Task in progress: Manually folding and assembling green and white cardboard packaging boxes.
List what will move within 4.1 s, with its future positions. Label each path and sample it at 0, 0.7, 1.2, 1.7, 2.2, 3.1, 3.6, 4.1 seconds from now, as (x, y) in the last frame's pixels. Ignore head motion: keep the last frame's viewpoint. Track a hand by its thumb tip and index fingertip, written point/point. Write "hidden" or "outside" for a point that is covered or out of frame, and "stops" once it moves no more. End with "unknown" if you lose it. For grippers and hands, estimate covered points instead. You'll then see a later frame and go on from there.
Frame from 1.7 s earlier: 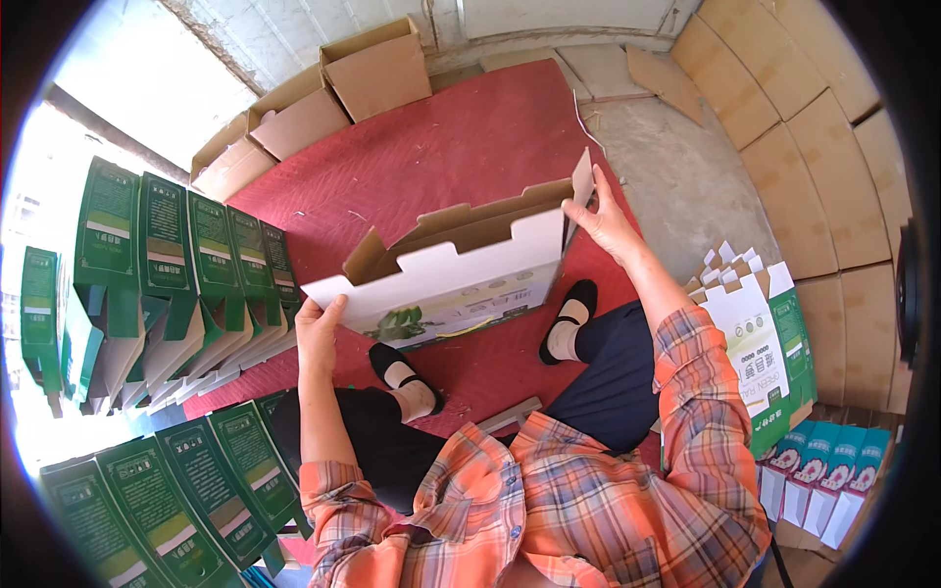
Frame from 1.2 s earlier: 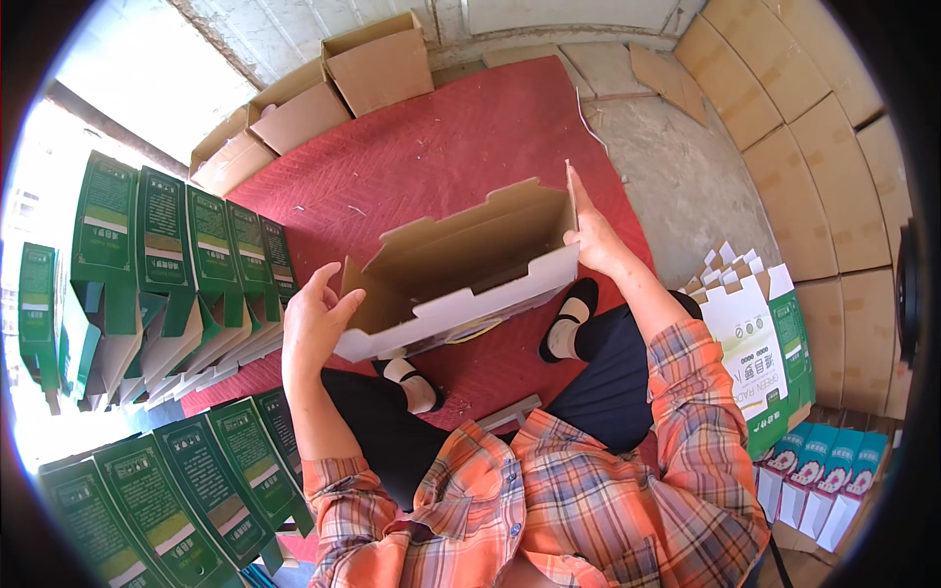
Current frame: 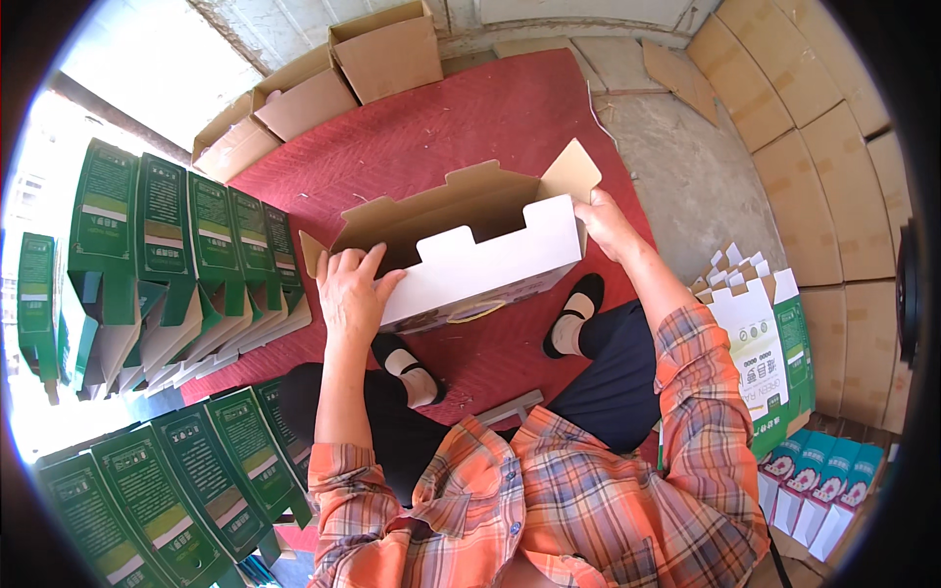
green and white radish gift box: (453, 253) (443, 253) (443, 255) (446, 255) (459, 265) (463, 280) (472, 329) (450, 254)
left hand: (399, 273)/(383, 243) (392, 280)/(382, 222) (341, 265)/(295, 241) (371, 281)/(368, 258) (387, 277)/(358, 235) (384, 273)/(361, 250) (372, 302)/(384, 314) (343, 284)/(352, 284)
right hand: (565, 193)/(557, 189) (537, 229)/(523, 197) (537, 223)/(521, 180) (537, 224)/(525, 166) (541, 233)/(530, 204) (518, 231)/(526, 198) (545, 241)/(555, 268) (575, 207)/(568, 227)

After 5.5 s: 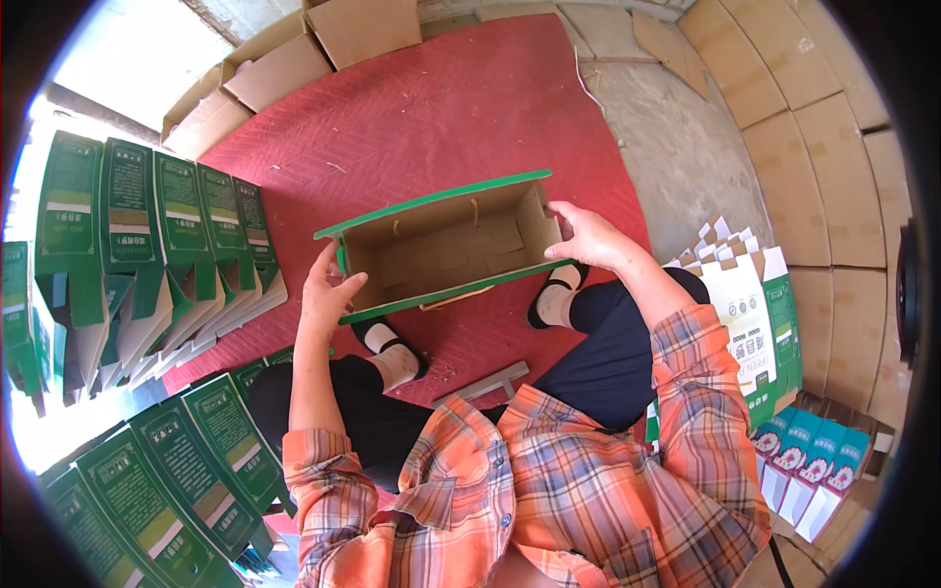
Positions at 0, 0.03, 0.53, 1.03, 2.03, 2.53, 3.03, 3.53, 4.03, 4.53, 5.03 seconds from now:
green and white radish gift box: (444, 247) (444, 247) (441, 244) (440, 247) (441, 243) (439, 241) (447, 240) (444, 237) (356, 112) hidden hidden
left hand: (364, 276)/(338, 241) (365, 275)/(338, 240) (373, 291)/(354, 259) (368, 271)/(363, 247) (405, 301)/(396, 253) (413, 304)/(402, 247) (391, 301)/(394, 253) (417, 304)/(396, 254) (308, 206)/(289, 180) unknown
right hand: (548, 246)/(550, 210) (547, 245)/(547, 204) (522, 232)/(527, 207) (526, 230)/(522, 211) (511, 255)/(497, 228) (505, 277)/(488, 217) (509, 279)/(489, 219) (510, 252)/(479, 189) (540, 161)/(529, 137) (529, 169)/(519, 153) (489, 197)/(481, 180)

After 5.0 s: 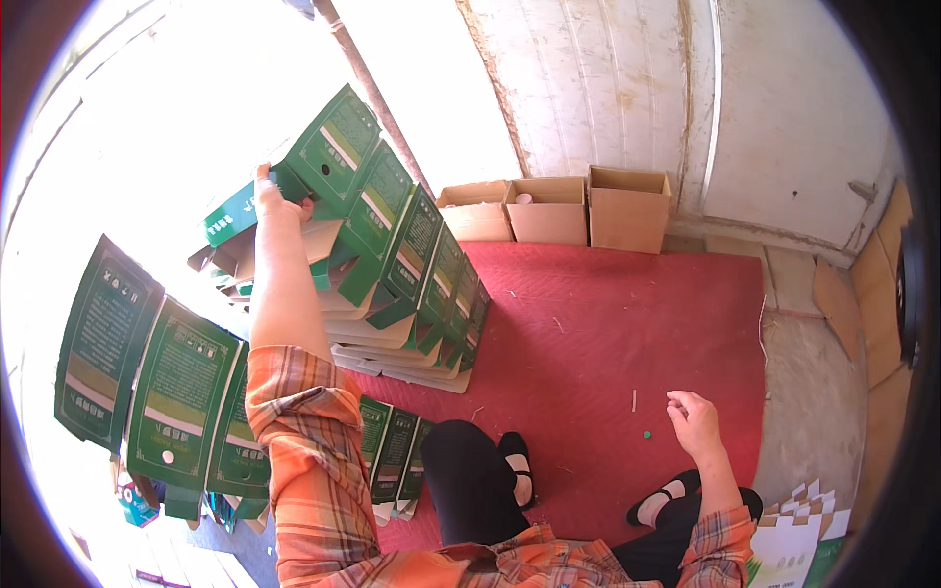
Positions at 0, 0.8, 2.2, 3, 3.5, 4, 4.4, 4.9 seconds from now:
green and white radish gift box: (312, 165) (313, 156) (297, 214) stops
stack of assembled green boxes: (206, 404) (206, 404) (206, 404) (290, 417) (287, 416) (303, 412) (298, 417) (300, 431)
left hand: (265, 152)/(280, 168) (242, 176)/(257, 196) (504, 354)/(485, 328) (418, 468)/(409, 465) (405, 472)/(407, 470) (407, 469)/(408, 466) (397, 475)/(398, 472) (373, 464)/(375, 459)
right hand: (671, 405)/(672, 391) (658, 420)/(659, 404) (657, 428)/(654, 405) (641, 438)/(637, 414) (636, 430)/(627, 408) (632, 433)/(625, 410) (649, 430)/(642, 412) (679, 443)/(674, 427)

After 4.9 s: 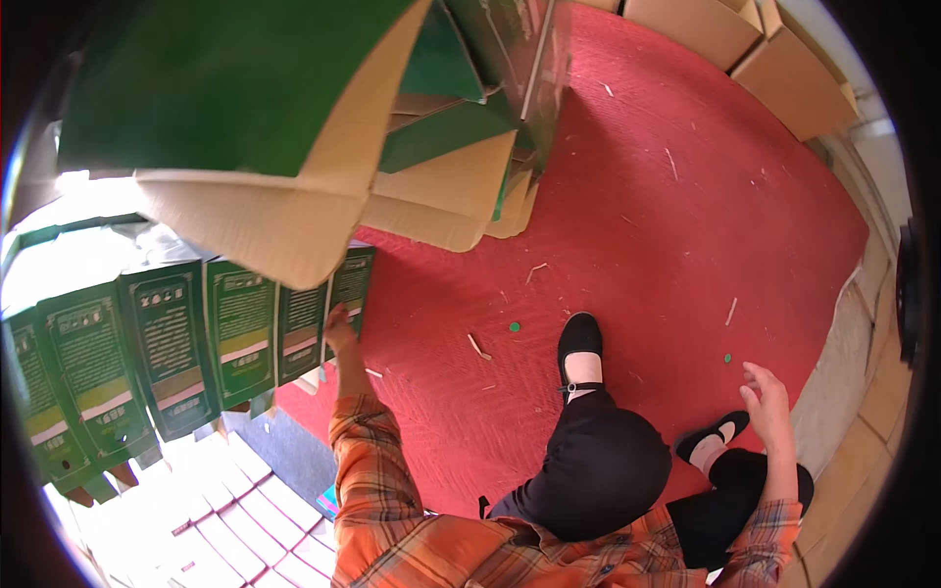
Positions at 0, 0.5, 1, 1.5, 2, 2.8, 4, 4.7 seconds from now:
green and white radish gift box: hidden hidden hidden (738, 563) (729, 560) hidden (804, 439) (809, 449)
stack of assembled green boxes: (184, 338) (214, 328) (200, 464) stops
left hand: (334, 303)/(336, 294) (335, 294)/(334, 290) (397, 316)/(388, 307) (556, 302)/(559, 247) (685, 405)/(704, 382) (739, 374)/(756, 345) (700, 327)/(703, 272) (687, 324)/(707, 259)
right hand: (739, 382)/(742, 354) (759, 398)/(763, 374) (829, 457)/(839, 442) (739, 534)/(743, 535) (710, 505)/(740, 505) unknown

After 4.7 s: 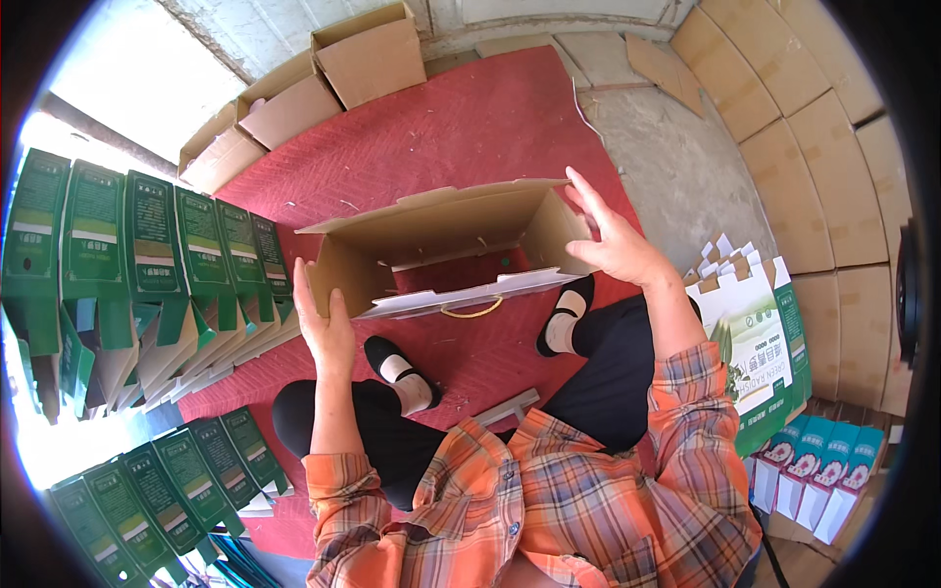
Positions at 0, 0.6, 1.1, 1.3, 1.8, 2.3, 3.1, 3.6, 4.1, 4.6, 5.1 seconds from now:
green and white radish gift box: (445, 250) (453, 249) (442, 262) (438, 254) (438, 249) (444, 251) (442, 253) (437, 235) (432, 229) (444, 298) (454, 281)
left hand: (334, 289)/(306, 256) (364, 258)/(347, 229) (398, 304)/(384, 266) (385, 295)/(362, 259) (389, 300)/(363, 257) (413, 307)/(402, 265) (405, 301)/(387, 263) (326, 266)/(311, 250) (254, 220)/(248, 197) (312, 294)/(334, 290) (365, 318)/(350, 283)
right hand: (573, 231)/(572, 167) (598, 229)/(568, 192) (545, 241)/(545, 210) (537, 259)/(536, 227) (533, 228)/(534, 210) (531, 275)/(507, 231) (536, 229)/(537, 213) (558, 199)/(559, 171) (571, 114)/(570, 80) (550, 210)/(540, 241) (547, 220)/(539, 219)

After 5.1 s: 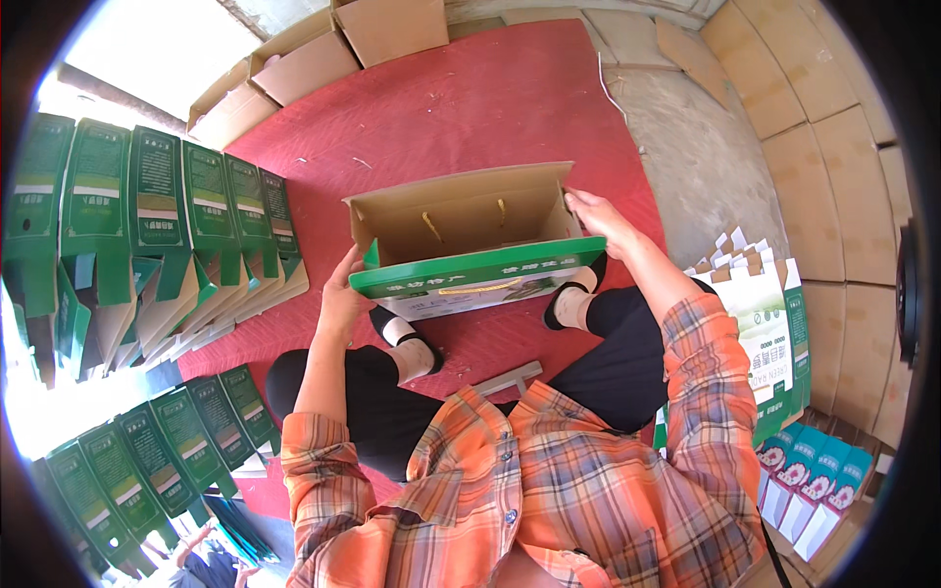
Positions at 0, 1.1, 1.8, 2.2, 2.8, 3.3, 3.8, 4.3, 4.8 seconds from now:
green and white radish gift box: (468, 243) (468, 241) (468, 240) (464, 238) (464, 240) (465, 241) (457, 221) (267, 139) (159, 439)
left hand: (372, 278)/(358, 241) (400, 272)/(385, 256) (431, 293)/(419, 243) (428, 299)/(425, 244) (431, 299)/(426, 240) (447, 298)/(443, 237) (442, 275)/(435, 224) (319, 297)/(248, 271) (229, 501)/(212, 481)
right hand: (565, 189)/(557, 188) (544, 204)/(554, 194) (529, 275)/(517, 217) (529, 266)/(509, 222) (519, 276)/(504, 216) (521, 273)/(504, 215) (552, 210)/(539, 161) (645, 141)/(640, 121) (613, 142)/(605, 124)

